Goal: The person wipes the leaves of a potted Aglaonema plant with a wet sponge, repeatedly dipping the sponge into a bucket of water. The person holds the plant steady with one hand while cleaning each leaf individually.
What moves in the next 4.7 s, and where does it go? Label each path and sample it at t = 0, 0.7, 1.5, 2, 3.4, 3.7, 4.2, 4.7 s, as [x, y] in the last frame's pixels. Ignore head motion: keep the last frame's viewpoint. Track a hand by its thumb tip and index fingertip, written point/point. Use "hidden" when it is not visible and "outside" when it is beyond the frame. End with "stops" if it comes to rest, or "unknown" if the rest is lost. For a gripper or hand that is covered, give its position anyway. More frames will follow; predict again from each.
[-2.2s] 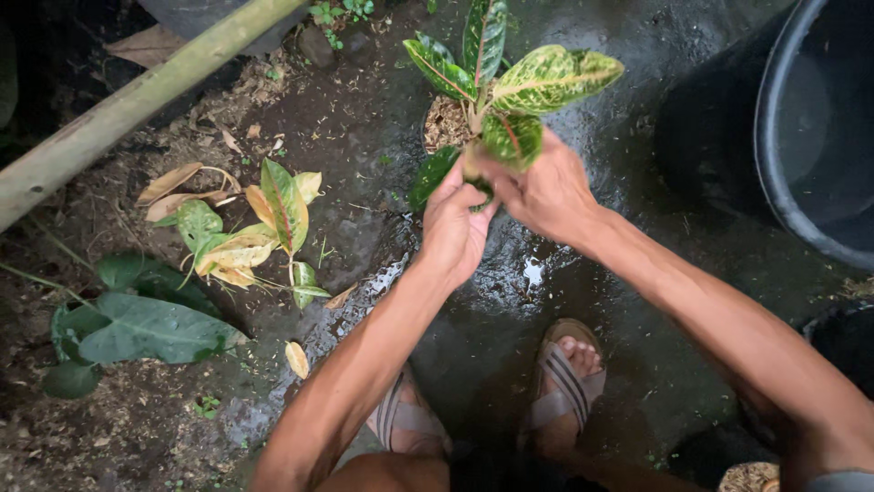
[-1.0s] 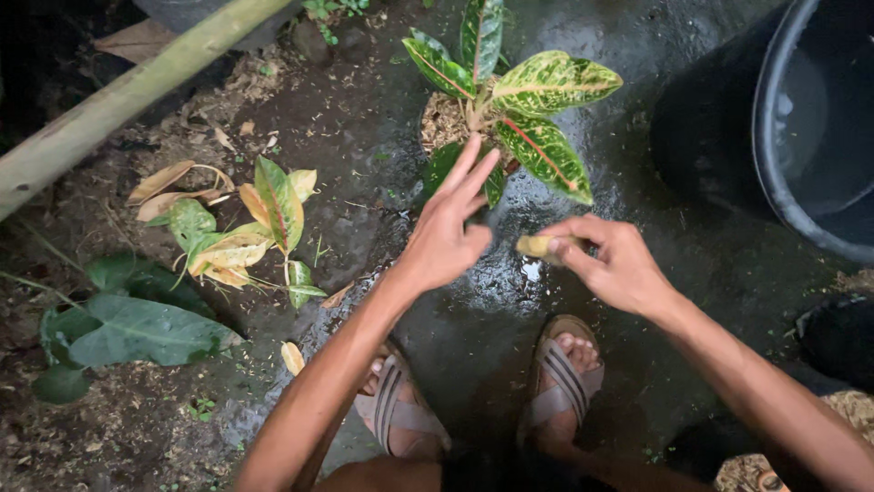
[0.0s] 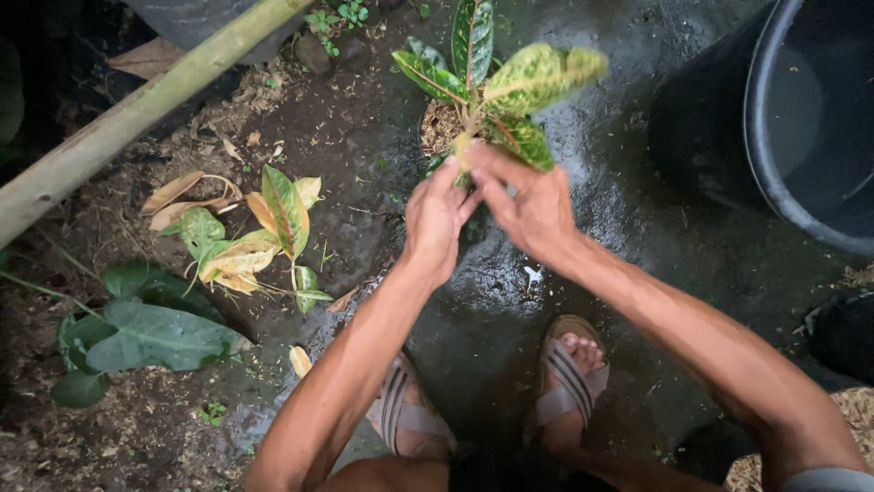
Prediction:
small yellow sponge: [464, 152] [511, 239] [793, 146] [581, 71] hidden [542, 189] [591, 187] [525, 158]
potted Aglaonema plant: [466, 128] [466, 128] [466, 128] [466, 128] [470, 122] [479, 116] [473, 119] [473, 119]
left hand: [447, 157]/[471, 149] [460, 168]/[465, 151] [495, 201]/[505, 164] [507, 122]/[508, 86] [394, 136]/[414, 135] [380, 87]/[421, 106] [423, 200]/[456, 206] [492, 191]/[488, 137]
right hand: [485, 172]/[476, 146] [543, 245]/[531, 228] [809, 164]/[801, 155] [597, 102]/[618, 75] [538, 156]/[527, 128] [537, 180]/[524, 153] [583, 176]/[573, 176] [533, 162]/[520, 136]

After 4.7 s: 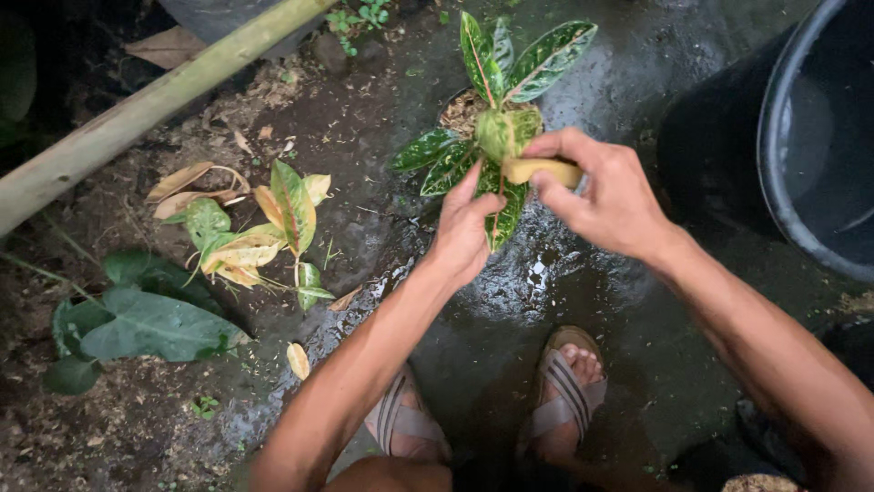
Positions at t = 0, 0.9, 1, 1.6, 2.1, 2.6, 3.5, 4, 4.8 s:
small yellow sponge: [541, 172] [481, 206] [477, 221] [573, 231] [540, 191] [484, 185] [481, 219] [472, 237] [834, 165]
left hand: [504, 201]/[502, 148] [434, 161]/[498, 156] [436, 165]/[495, 160] [494, 192]/[498, 140] [498, 195]/[496, 152] [469, 183]/[492, 175] [466, 174]/[483, 169] [467, 171]/[485, 163] [459, 233]/[461, 214]
right hand: [549, 176]/[537, 151] [498, 228]/[485, 209] [494, 243]/[483, 222] [599, 234]/[584, 221] [558, 181]/[553, 174] [506, 206]/[493, 185] [500, 239]/[489, 220] [498, 250]/[485, 234] [823, 186]/[825, 159]

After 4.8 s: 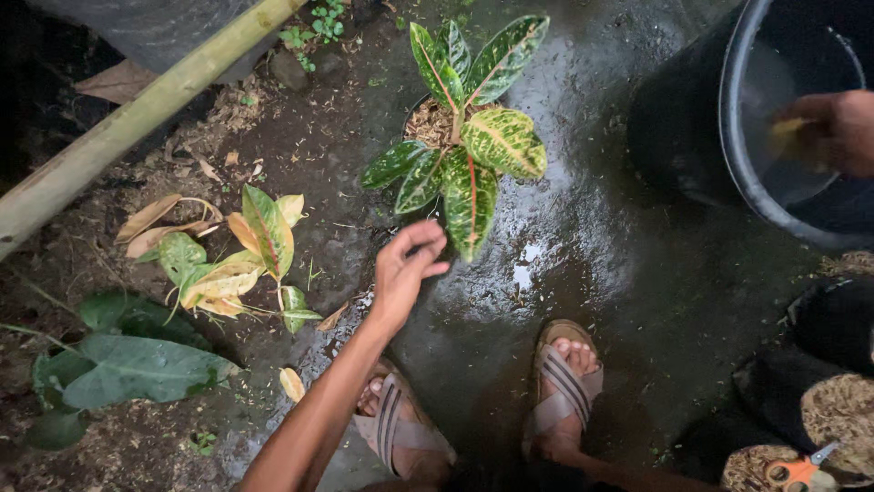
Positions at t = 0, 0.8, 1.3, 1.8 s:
small yellow sponge: [792, 134] [694, 65] [484, 109] [825, 80]
left hand: [431, 244]/[432, 225] [521, 188]/[492, 109] [478, 171]/[464, 89] [457, 239]/[456, 225]
right hand: [783, 157]/[783, 129] [676, 107]/[678, 63] [496, 122]/[497, 104] [755, 122]/[770, 105]

